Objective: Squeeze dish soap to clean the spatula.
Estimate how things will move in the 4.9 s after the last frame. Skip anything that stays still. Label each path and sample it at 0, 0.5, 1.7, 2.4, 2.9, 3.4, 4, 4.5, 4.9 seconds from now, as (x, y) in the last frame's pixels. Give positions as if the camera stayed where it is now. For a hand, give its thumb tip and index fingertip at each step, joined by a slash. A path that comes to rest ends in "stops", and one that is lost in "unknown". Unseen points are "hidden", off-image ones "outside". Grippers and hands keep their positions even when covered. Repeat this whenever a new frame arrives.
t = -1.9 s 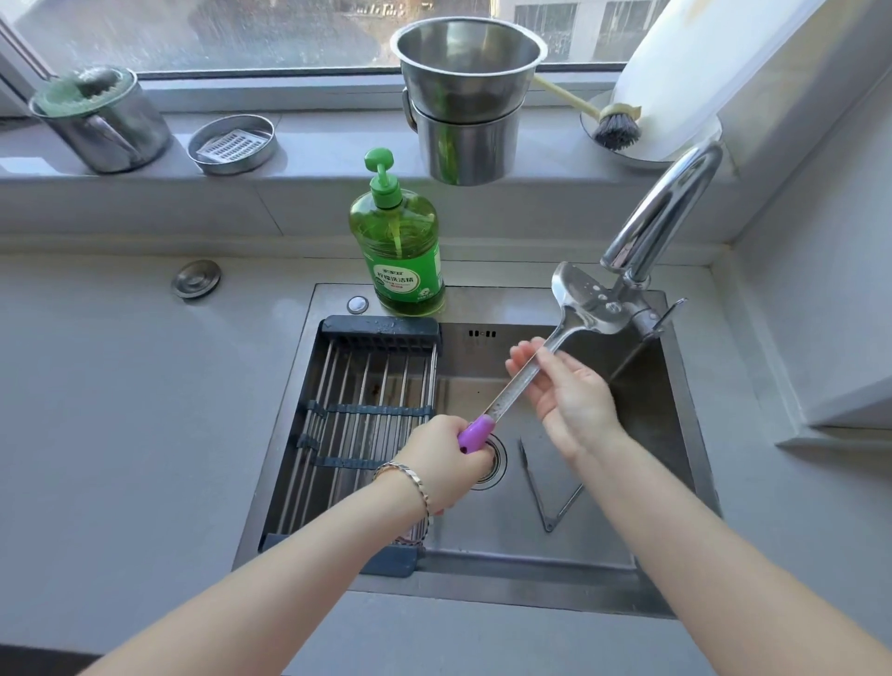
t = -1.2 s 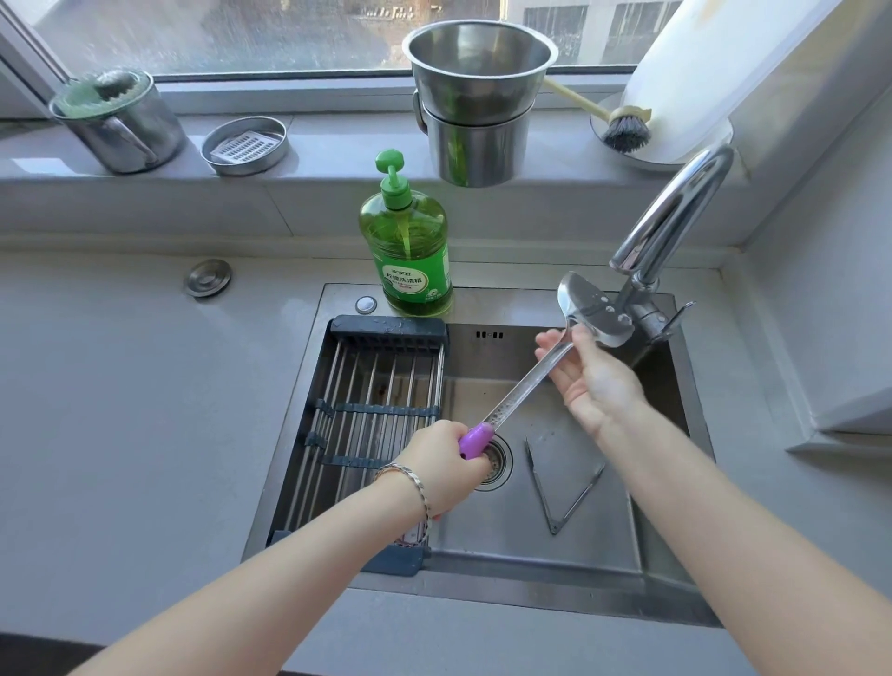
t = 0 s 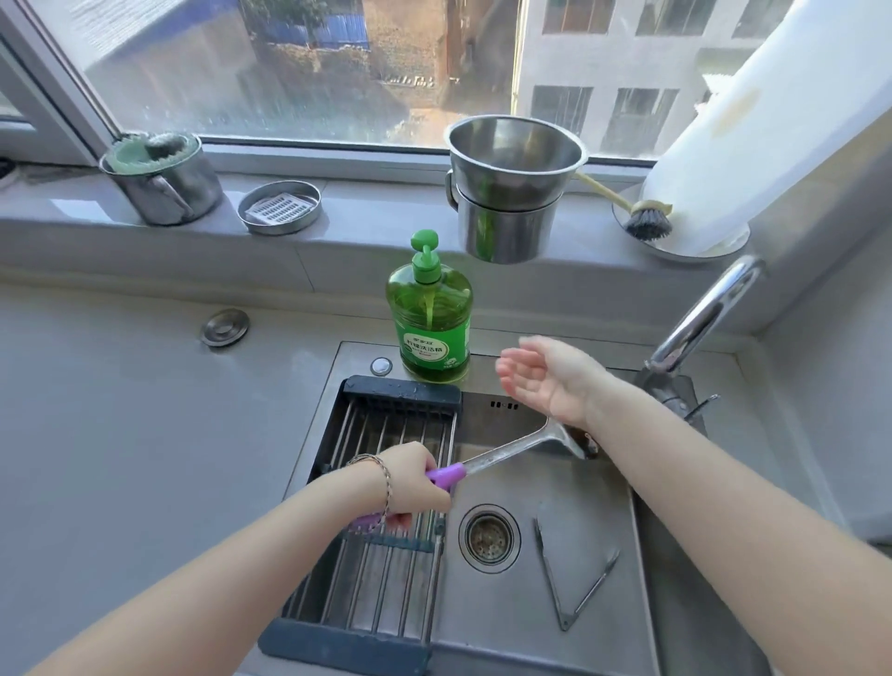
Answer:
metal spatula with purple handle: (484, 461) (467, 434) (461, 439) (497, 512) (507, 486) (497, 491) (510, 505) (482, 499) (478, 495)
left hand: (449, 501)/(436, 496) (457, 441)/(448, 458) (457, 444)/(452, 469) (547, 498)/(555, 518) (534, 489)/(545, 498) (531, 496)/(538, 496) (389, 426)/(454, 416) (362, 414)/(408, 436) (353, 416)/(396, 400)
right hand: (515, 346)/(502, 360) (408, 243)/(404, 261) (443, 256)/(414, 279) (579, 519)/(553, 528) (567, 492)/(605, 569) (531, 499)/(561, 566) (583, 511)/(593, 555) (559, 502)/(588, 577) (557, 493)/(588, 573)

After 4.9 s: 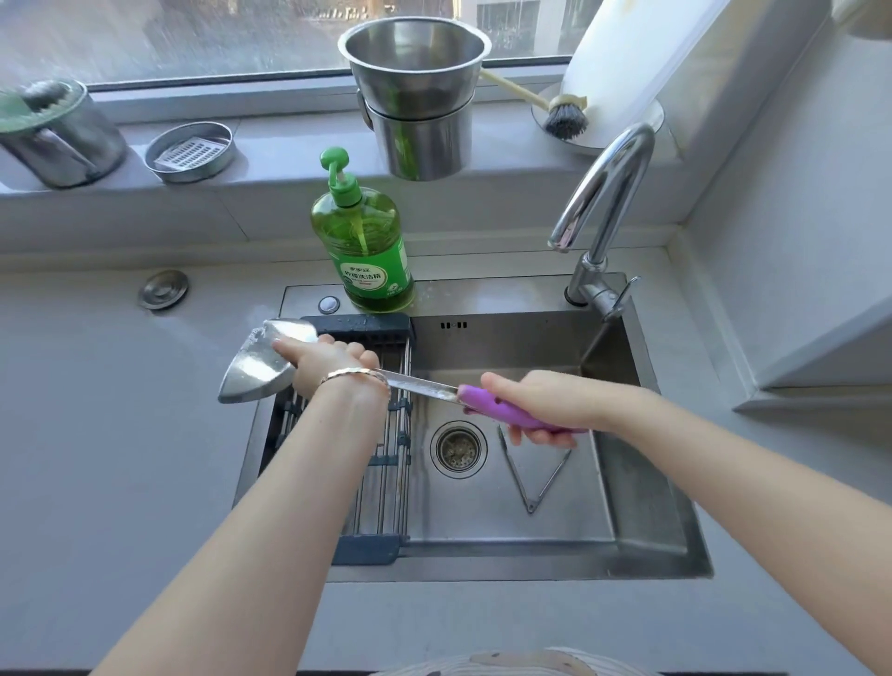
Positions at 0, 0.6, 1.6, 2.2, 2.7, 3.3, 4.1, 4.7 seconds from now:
metal spatula with purple handle: (407, 383) (371, 387) (375, 388) (395, 386) (421, 395) (434, 396) (482, 415) (489, 410)
left hand: (280, 330)/(319, 310) (246, 359)/(292, 364) (248, 358)/(291, 373) (265, 308)/(302, 351) (304, 333)/(346, 361) (420, 367)/(427, 373) (469, 438)/(440, 443) (454, 431)/(446, 444)
right hand: (478, 371)/(512, 434) (514, 372)/(521, 397) (540, 387)/(523, 395) (497, 408)/(525, 461) (472, 390)/(509, 447) (491, 398)/(497, 449) (478, 439)/(489, 369) (516, 449)/(513, 375)

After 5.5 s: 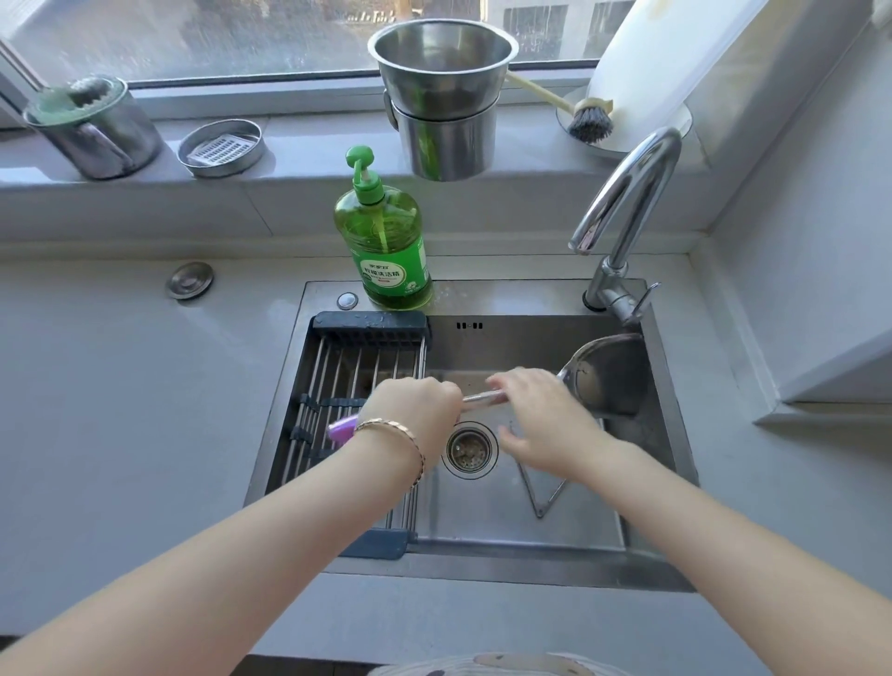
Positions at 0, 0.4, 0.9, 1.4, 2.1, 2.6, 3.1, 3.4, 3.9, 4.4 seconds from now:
metal spatula with purple handle: (481, 400) (478, 397) (467, 405) (465, 418) (344, 369) (299, 335) (314, 325) (308, 320) (295, 322) (329, 331)
left hand: (437, 399)/(445, 396) (427, 397)/(442, 389) (478, 447)/(460, 443) (455, 465)/(433, 460) (439, 353)/(398, 376) (388, 316)/(353, 332) (394, 307)/(361, 320) (388, 302)/(355, 318) (388, 305)/(356, 317) (444, 328)/(396, 333)
right hand: (495, 419)/(482, 368) (502, 465)/(500, 383) (546, 428)/(509, 353) (555, 413)/(525, 375) (481, 365)/(469, 359) (346, 148)/(342, 185) (359, 158)/(358, 172) (361, 160)/(360, 172) (416, 212)/(398, 246) (440, 404)/(439, 313)

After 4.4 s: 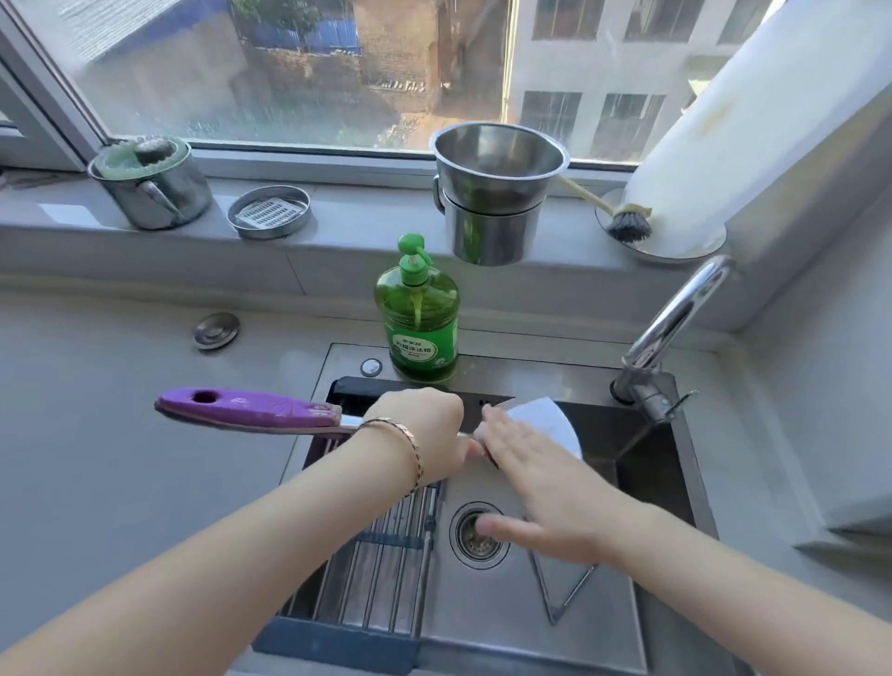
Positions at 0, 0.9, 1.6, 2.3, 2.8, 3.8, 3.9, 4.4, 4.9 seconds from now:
metal spatula with purple handle: (371, 425) (385, 467) (401, 468) (420, 475) (410, 475) (415, 507) (417, 508) (405, 512) (435, 515)
left hand: (488, 430)/(441, 435) (507, 480)/(464, 480) (515, 504)/(468, 493) (530, 527)/(479, 510) (524, 506)/(472, 501) (524, 481)/(485, 489) (527, 480)/(488, 488) (522, 492)/(479, 494) (485, 514)/(482, 503)
right hand: (486, 524)/(481, 410) (515, 590)/(509, 457) (550, 507)/(541, 487) (528, 526)/(567, 538) (531, 468)/(571, 497) (577, 452)/(578, 456) (532, 474)/(527, 476) (578, 452)/(577, 457) (668, 486)/(638, 494)

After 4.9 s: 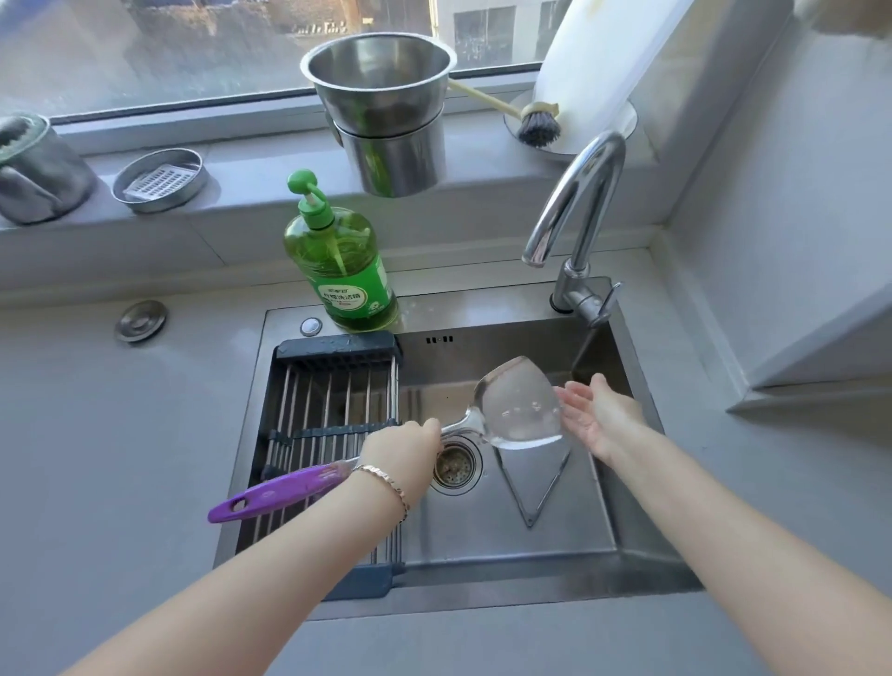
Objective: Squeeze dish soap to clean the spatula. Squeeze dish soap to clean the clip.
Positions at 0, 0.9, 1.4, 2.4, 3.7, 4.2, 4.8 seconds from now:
metal spatula with purple handle: (387, 452) (446, 479) (445, 469) (440, 483) stops
small metal tongs (clip): (531, 485) (527, 470) (523, 470) (318, 318) (292, 315) (295, 309) (338, 318)
left hand: (428, 438)/(426, 430) (461, 462)/(468, 454) (459, 452)/(464, 447) (359, 333)/(364, 332) (340, 331)/(346, 330) (344, 325)/(350, 323) (391, 338)/(389, 344)
right hand: (598, 378)/(569, 390) (522, 477)/(522, 476) (516, 486)/(517, 489) (291, 178)/(304, 221) (289, 183)/(288, 199) (295, 192)/(296, 207) (353, 302)/(356, 316)

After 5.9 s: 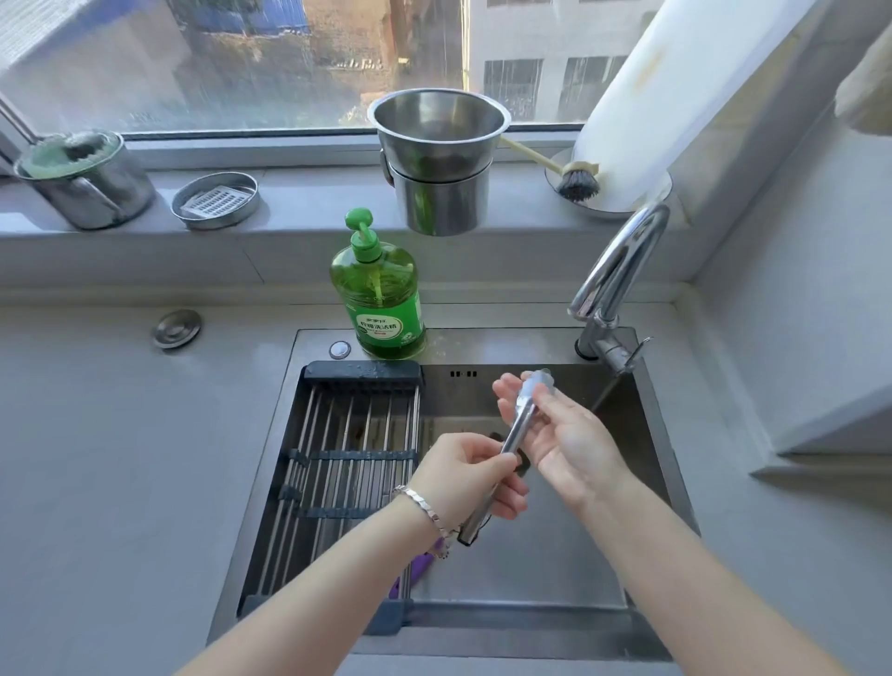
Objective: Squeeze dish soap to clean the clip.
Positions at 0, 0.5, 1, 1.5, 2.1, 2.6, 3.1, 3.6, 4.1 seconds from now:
small metal tongs (clip): (506, 456) (508, 434) (501, 437) (510, 447) (502, 446) (501, 456) (494, 459) (482, 472) (484, 467)
left hand: (513, 460)/(522, 467) (508, 459)/(486, 484) (493, 460)/(473, 484) (496, 515)/(486, 503) (513, 507)/(500, 493) (491, 477)/(491, 491) (495, 478)/(471, 498) (486, 469)/(461, 490) (495, 448)/(466, 481)
right hand: (533, 383)/(518, 381) (494, 415)/(504, 406) (532, 392)/(534, 385) (519, 505)/(463, 440) (515, 529)/(457, 441) (445, 556)/(452, 432) (479, 516)/(477, 408) (503, 471)/(500, 447) (494, 476)/(495, 453)

